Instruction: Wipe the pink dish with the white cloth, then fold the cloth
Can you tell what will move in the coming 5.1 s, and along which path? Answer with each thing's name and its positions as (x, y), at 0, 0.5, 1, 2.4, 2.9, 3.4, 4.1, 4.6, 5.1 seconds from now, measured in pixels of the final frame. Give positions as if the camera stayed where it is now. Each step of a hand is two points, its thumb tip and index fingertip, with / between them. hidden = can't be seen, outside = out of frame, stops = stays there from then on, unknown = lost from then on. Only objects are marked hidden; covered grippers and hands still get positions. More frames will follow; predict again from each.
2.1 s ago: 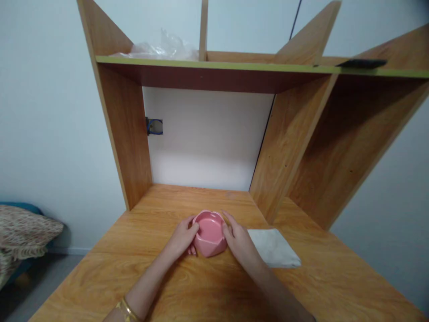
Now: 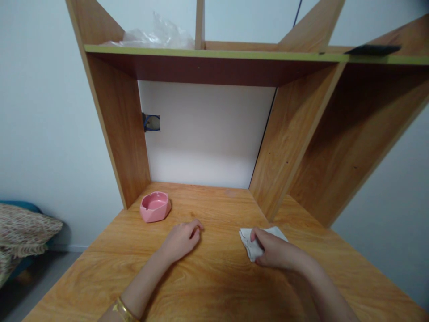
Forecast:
white cloth: (261, 240) (226, 244) (223, 247) (149, 240) (147, 238) (146, 237) (142, 237) stops
left hand: (199, 231)/(204, 232) (198, 231)/(202, 231) (171, 208)/(175, 205) (141, 231)/(136, 232) unknown
right hand: (263, 261)/(254, 246) (220, 265)/(216, 250) (222, 265)/(226, 254) (222, 244)/(221, 236) (223, 245)/(219, 235) stops

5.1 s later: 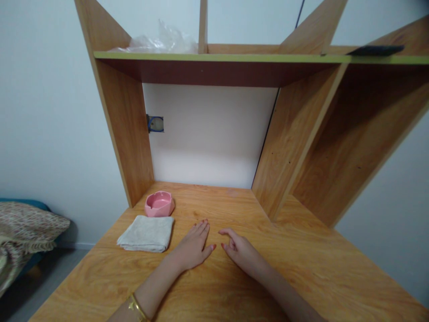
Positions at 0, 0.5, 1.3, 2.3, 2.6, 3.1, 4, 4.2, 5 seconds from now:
right hand: (224, 246)/(219, 235) (224, 245)/(218, 236) (224, 245)/(218, 236) (225, 246)/(218, 236) (225, 246)/(218, 236) (225, 246)/(219, 236) (224, 246)/(218, 237) (222, 246)/(216, 238) (151, 247)/(150, 242)

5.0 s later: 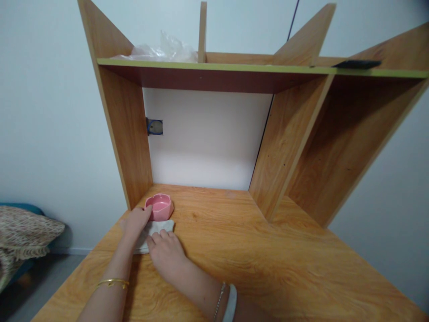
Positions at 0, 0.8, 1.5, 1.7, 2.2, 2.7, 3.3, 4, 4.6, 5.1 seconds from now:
pink faceted dish: (160, 207) (201, 223) (201, 225) (200, 226) (202, 225) (208, 225) (217, 217) (216, 222) (219, 218) (216, 222)
white cloth: (151, 233) (231, 228) (227, 221) (226, 221) (222, 225) (224, 231) (228, 234) (229, 237) (229, 240) (231, 241)
left hand: (151, 206)/(148, 215) (188, 217)/(186, 226) (194, 220)/(189, 225) (194, 221)/(191, 227) (194, 222)/(193, 214) (201, 228)/(200, 208) (218, 234)/(206, 206) (217, 240)/(209, 212) stops
right hand: (151, 249)/(150, 244) (236, 235)/(234, 231) (227, 219)/(222, 218) (219, 226)/(215, 220) (223, 219)/(220, 222) (219, 229)/(228, 208) (229, 223)/(234, 205) (228, 225)/(235, 202) (228, 223)/(234, 205) (227, 223)/(237, 203)

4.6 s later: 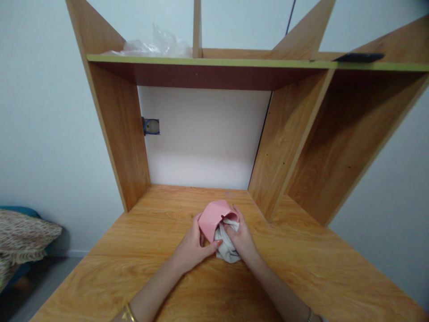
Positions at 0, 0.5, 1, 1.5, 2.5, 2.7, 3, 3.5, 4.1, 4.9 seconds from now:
pink faceted dish: (217, 219) (214, 223) (212, 226) (217, 219) (215, 230) (215, 230) (214, 230) (216, 222) (213, 223) (217, 219)
left hand: (219, 241)/(208, 212) (218, 240)/(208, 215) (214, 239)/(208, 217) (219, 236)/(208, 215) (217, 238)/(211, 221) (216, 235)/(209, 220) (217, 236)/(210, 221) (218, 235)/(210, 217) (215, 232)/(206, 219) (219, 237)/(208, 213)
right hand: (226, 223)/(233, 205) (226, 224)/(236, 203) (226, 228)/(231, 204) (228, 222)/(235, 204) (224, 228)/(238, 204) (222, 237)/(231, 209) (224, 231)/(229, 209) (225, 226)/(231, 206) (226, 225)/(235, 202) (230, 222)/(237, 204)

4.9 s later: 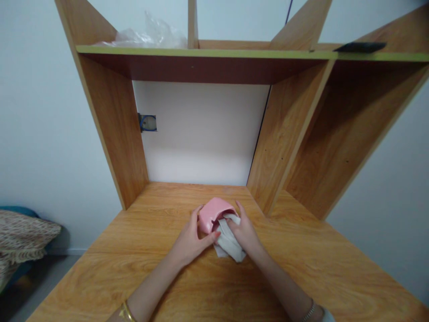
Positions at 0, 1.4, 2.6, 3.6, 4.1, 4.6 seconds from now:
pink faceted dish: (215, 216) (213, 218) (214, 223) (191, 213) (193, 210) (212, 218)
white cloth: (229, 240) (229, 243) (231, 242) (222, 239) (202, 262) (202, 262)
left hand: (217, 233)/(206, 209) (217, 233)/(207, 214) (216, 236)/(208, 215) (180, 207)/(183, 221) (183, 207)/(186, 221) (208, 220)/(204, 215)
right hand: (228, 218)/(235, 200) (224, 221)/(231, 200) (228, 220)/(238, 198) (231, 217)/(229, 214) (216, 224)/(215, 222) (225, 221)/(223, 209)

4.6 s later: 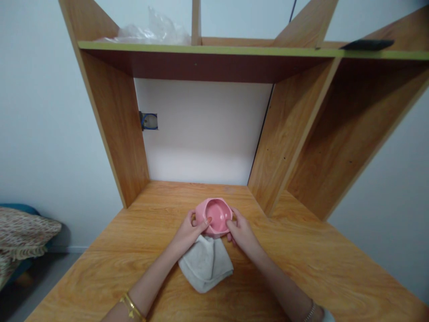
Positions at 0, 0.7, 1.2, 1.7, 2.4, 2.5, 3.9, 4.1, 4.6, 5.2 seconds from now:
pink faceted dish: (214, 217) (251, 209) stops
white cloth: (205, 263) (205, 263) (205, 261) (206, 261) (214, 248) (215, 248) (216, 251) (226, 251) stops
left hand: (210, 219)/(205, 214) (201, 217)/(203, 232) (205, 234)/(204, 236) (202, 257)/(199, 249) (212, 234)/(217, 232) (212, 236)/(217, 232) (198, 238)/(201, 238) (204, 234)/(204, 229) (216, 261)/(209, 254) (215, 264)/(209, 254)
right hand: (226, 220)/(224, 208) (263, 210)/(260, 201) (261, 209)/(257, 204) (240, 212)/(233, 207) (227, 234)/(219, 236) (227, 233)/(219, 235) (228, 238)/(241, 243) (236, 238)/(249, 241) stops

